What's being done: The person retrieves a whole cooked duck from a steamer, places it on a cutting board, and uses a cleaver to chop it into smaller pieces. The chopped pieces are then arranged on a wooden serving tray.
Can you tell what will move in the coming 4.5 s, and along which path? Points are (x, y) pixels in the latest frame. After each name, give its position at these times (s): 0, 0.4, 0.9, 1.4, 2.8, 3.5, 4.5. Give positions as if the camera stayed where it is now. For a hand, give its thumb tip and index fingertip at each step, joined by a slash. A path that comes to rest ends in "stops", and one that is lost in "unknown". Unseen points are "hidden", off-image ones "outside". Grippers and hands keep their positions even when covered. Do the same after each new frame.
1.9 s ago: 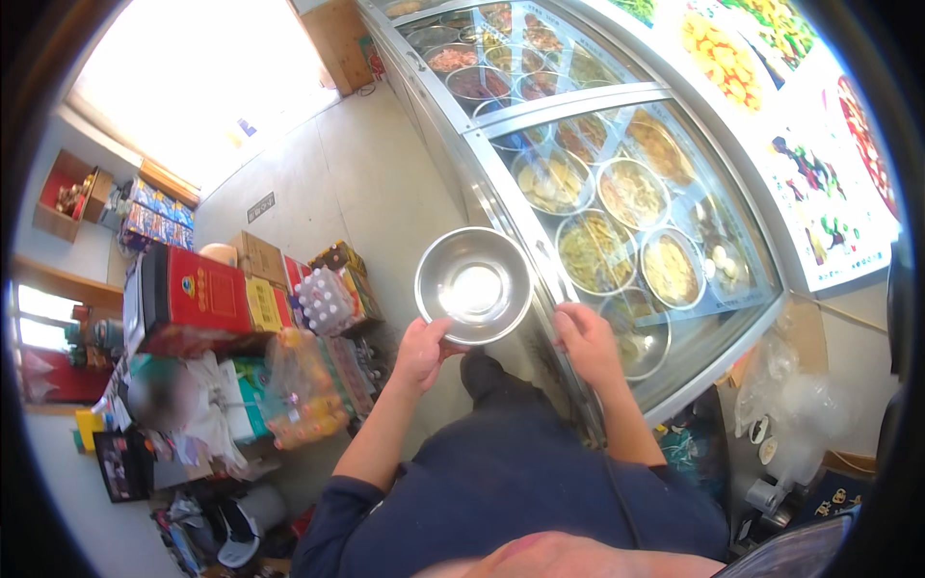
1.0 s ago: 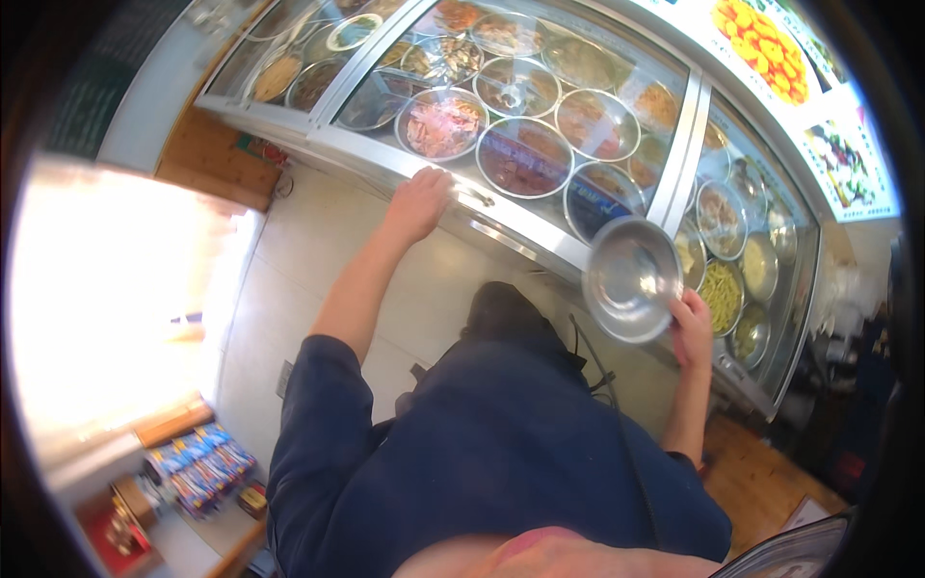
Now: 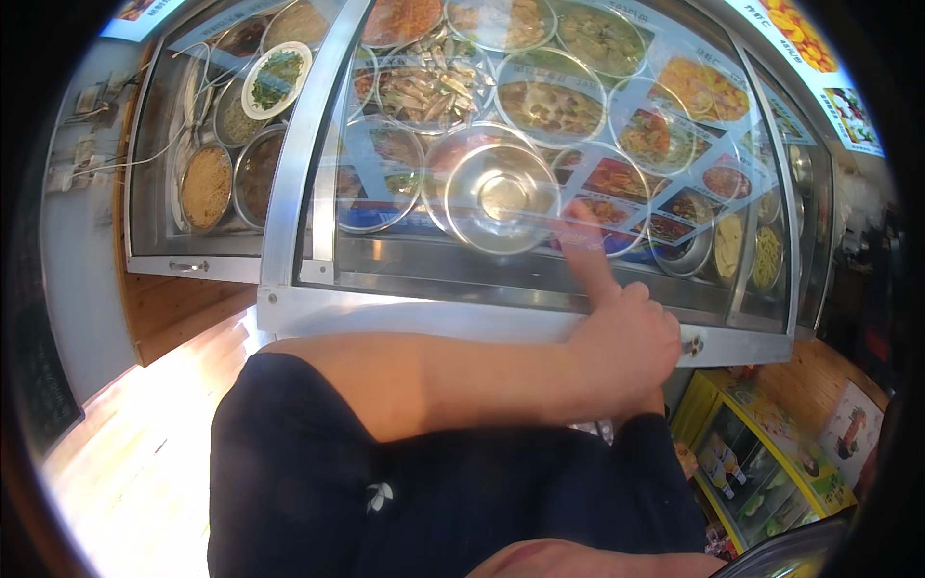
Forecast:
stainless steel bowl: (502, 198) (474, 174) stops
metal-framed glass display case lid: (542, 159) (525, 160) (525, 151) (521, 157) (521, 165) (522, 160) (525, 174)
handful of small silver fish: (434, 87) (434, 87) (427, 86) (427, 87) (464, 153) stops
left hand: (639, 368)/(637, 355) (674, 385)/(664, 363) (676, 374)/(667, 358) (686, 377)/(677, 363) (687, 384)/(678, 368) (683, 367)/(676, 357) (686, 377)/(682, 364)
right hand: (545, 218)/(549, 215) (457, 126)/(476, 76) (405, 90)/(420, 58) (417, 70)/(417, 56) (422, 122)/(429, 99) (417, 87)/(415, 68) (454, 124)/(468, 109)

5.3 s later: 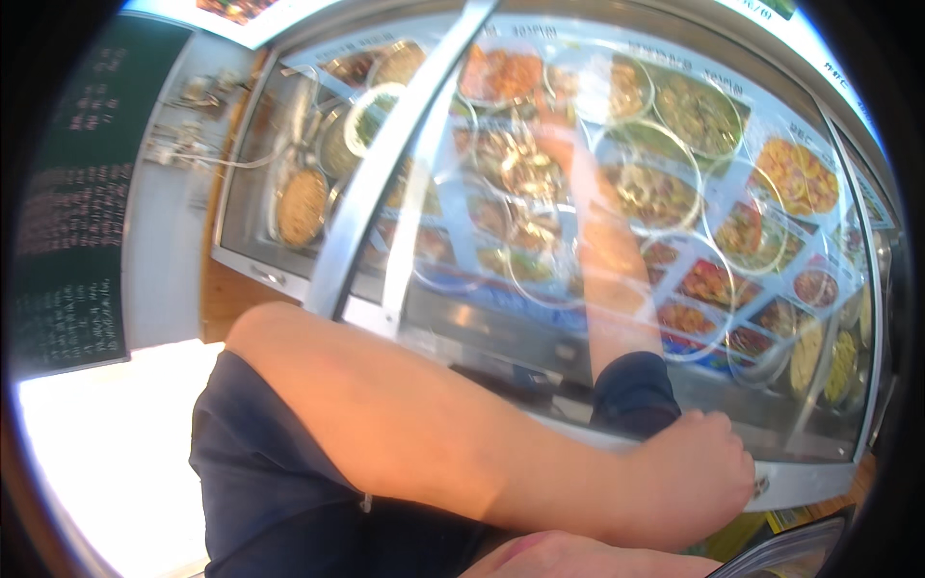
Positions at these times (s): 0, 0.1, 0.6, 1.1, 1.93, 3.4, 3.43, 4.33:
stainless steel bowl: (556, 256) (556, 256) (556, 256) (556, 256) (556, 256) (551, 261) (552, 262) (601, 292)
metal-framed glass display case lid: (610, 253) (614, 241) (607, 260) (600, 255) (597, 260) (599, 275) (601, 274) (785, 383)
handful of small silver fish: (535, 228) (535, 228) (535, 228) (535, 228) (535, 228) (535, 228) (535, 228) (617, 292)
left hand: (700, 504)/(694, 493) (710, 487)/(705, 477) (697, 504)/(696, 486) (696, 512)/(693, 495) (685, 528)/(690, 499) (694, 509)/(695, 492) (694, 507)/(695, 491) (677, 468)/(662, 451)
right hand: (522, 115)/(531, 89) (522, 117)/(521, 87) (536, 112)/(529, 105) (556, 174)/(559, 160) (563, 142)/(573, 131) (569, 231)/(571, 212) (568, 238)/(569, 220) (637, 308)/(647, 301)

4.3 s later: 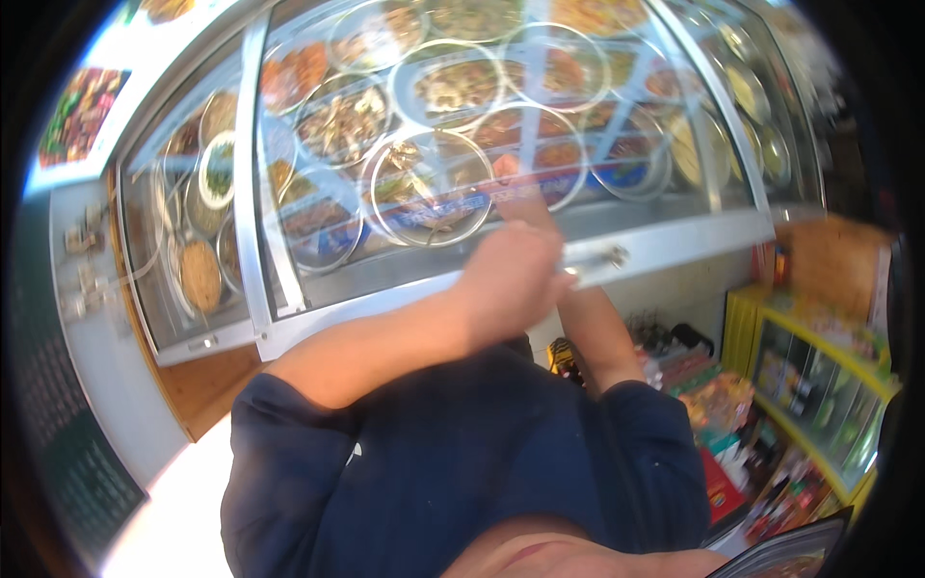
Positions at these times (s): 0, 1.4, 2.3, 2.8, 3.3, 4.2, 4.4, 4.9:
stainless steel bowl: (431, 188) (793, 304) (861, 230) (869, 186) (873, 212) (878, 210) (873, 216) (874, 228)
metal-framed glass display case lid: (484, 130) (803, 244) hidden hidden hidden hidden hidden hidden
handful of small silver fish: (419, 176) (814, 319) (872, 235) (877, 189) (879, 212) (879, 211) (873, 215) (875, 227)
left hand: (567, 279)/(543, 273) (771, 289)/(789, 265) (877, 227)/(886, 225) unknown
right hand: (483, 185)/(489, 175) (780, 328)/(779, 335) (852, 245)/(852, 248) (862, 200)/(862, 204) (867, 221)/(867, 223) (874, 216)/(874, 216) (870, 221)/(869, 221) (870, 226)/(868, 225)

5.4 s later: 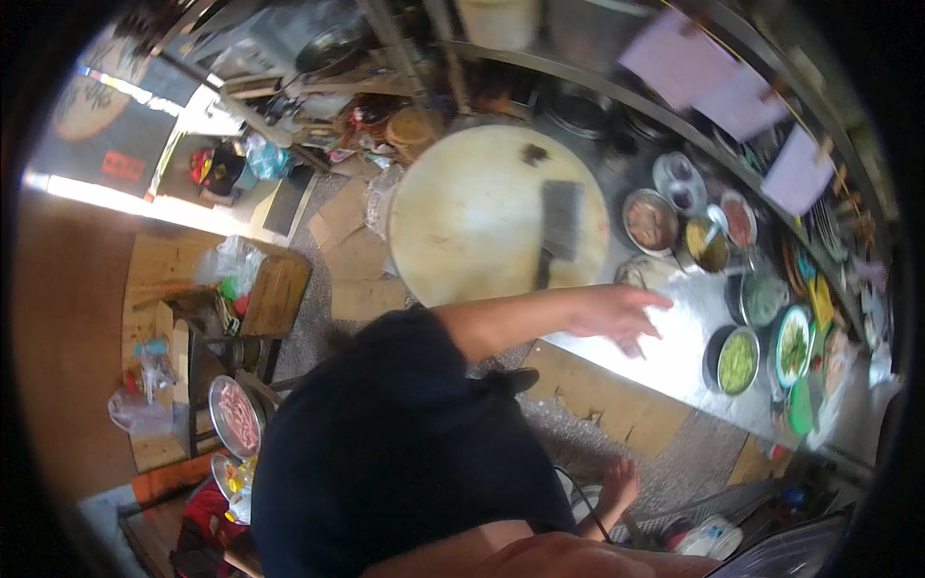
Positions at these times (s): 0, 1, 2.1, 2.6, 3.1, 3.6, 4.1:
rectangular wooden serving tray: hidden hidden hidden (646, 359) (641, 325) stops
white paper liner sheet: hidden hidden hidden hidden hidden (328, 103) (346, 97)
left hand: (651, 327)/(662, 303) (242, 102)/(243, 98) (243, 105)/(247, 92) (312, 204)/(325, 193) (306, 243)/(313, 233) (306, 225)/(309, 215) (297, 250)/(299, 244)
right hand: (635, 466)/(631, 457) (238, 153)/(254, 134) unknown

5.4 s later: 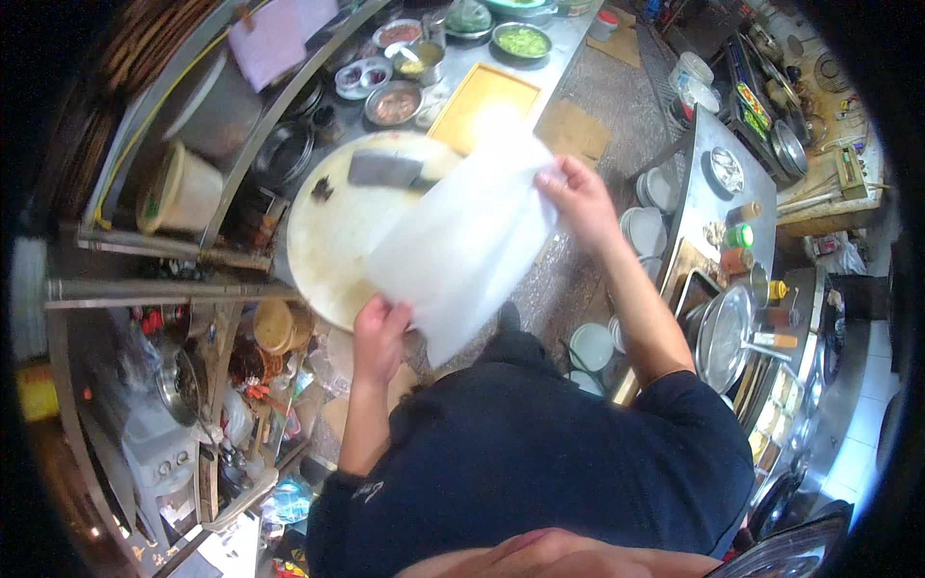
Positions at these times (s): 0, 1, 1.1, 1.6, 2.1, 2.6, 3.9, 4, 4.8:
rectangular wooden serving tray: (484, 107) (483, 135) (484, 135) (494, 138) (474, 166) hidden hidden hidden hidden
white paper liner sheet: (465, 238) (483, 137) (484, 136) (494, 139) (473, 167) hidden hidden hidden hidden
domed metal steamer lid: hidden hidden hidden hidden hidden outside (781, 38) (793, 52) (777, 61)
left hand: (405, 304)/(406, 297) (461, 158)/(459, 165) (463, 158)/(460, 165) (469, 166)/(463, 172) (462, 168)/(459, 175) (599, 30)/(592, 37) outside outside (770, 44)/(768, 45)
right hand: (537, 177)/(534, 179) (502, 97)/(512, 94) (502, 97)/(515, 94) (523, 91)/(533, 89) (570, 71)/(565, 73) outside/(675, 1) (793, 49)/(794, 52) (804, 61)/(807, 66) (786, 77)/(788, 82)

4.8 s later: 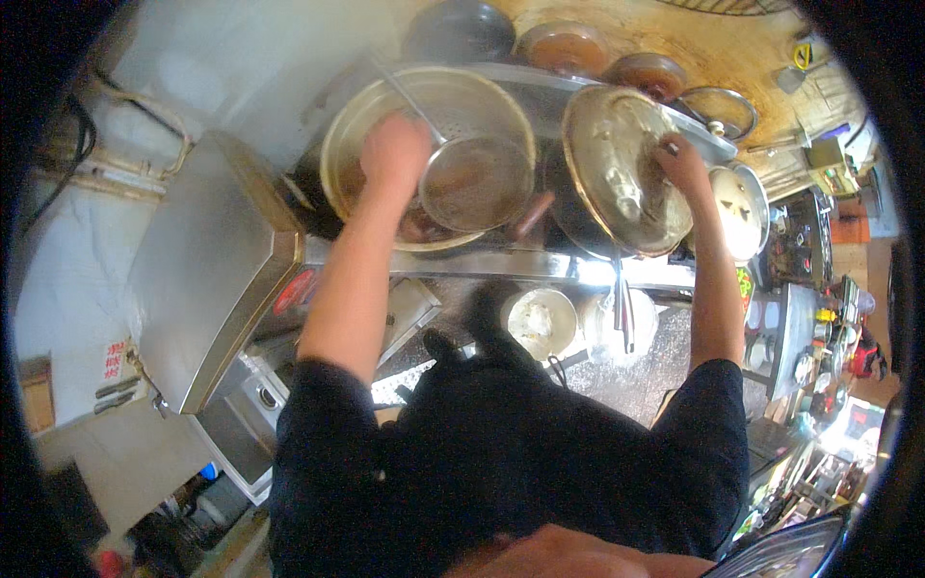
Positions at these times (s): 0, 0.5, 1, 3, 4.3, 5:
domed metal steamer lid: (627, 171) (636, 192) (602, 181) stops
long-handled mesh strainer: (474, 182) (455, 166) (375, 17) hidden outside hidden
whole cooked duck: (451, 185) (451, 185) (451, 185) (451, 185) (491, 106) (810, 416)
small piece of cooked duck: (425, 227) (425, 227) (425, 227) (425, 227) (397, 210) (684, 357)
left hand: (422, 126)/(405, 128) (423, 54)/(426, 67) outside (385, 195)/(384, 190) (388, 213)/(390, 184) (685, 354)/(685, 325)
right hand: (658, 150)/(662, 146) (631, 172)/(640, 161) unknown

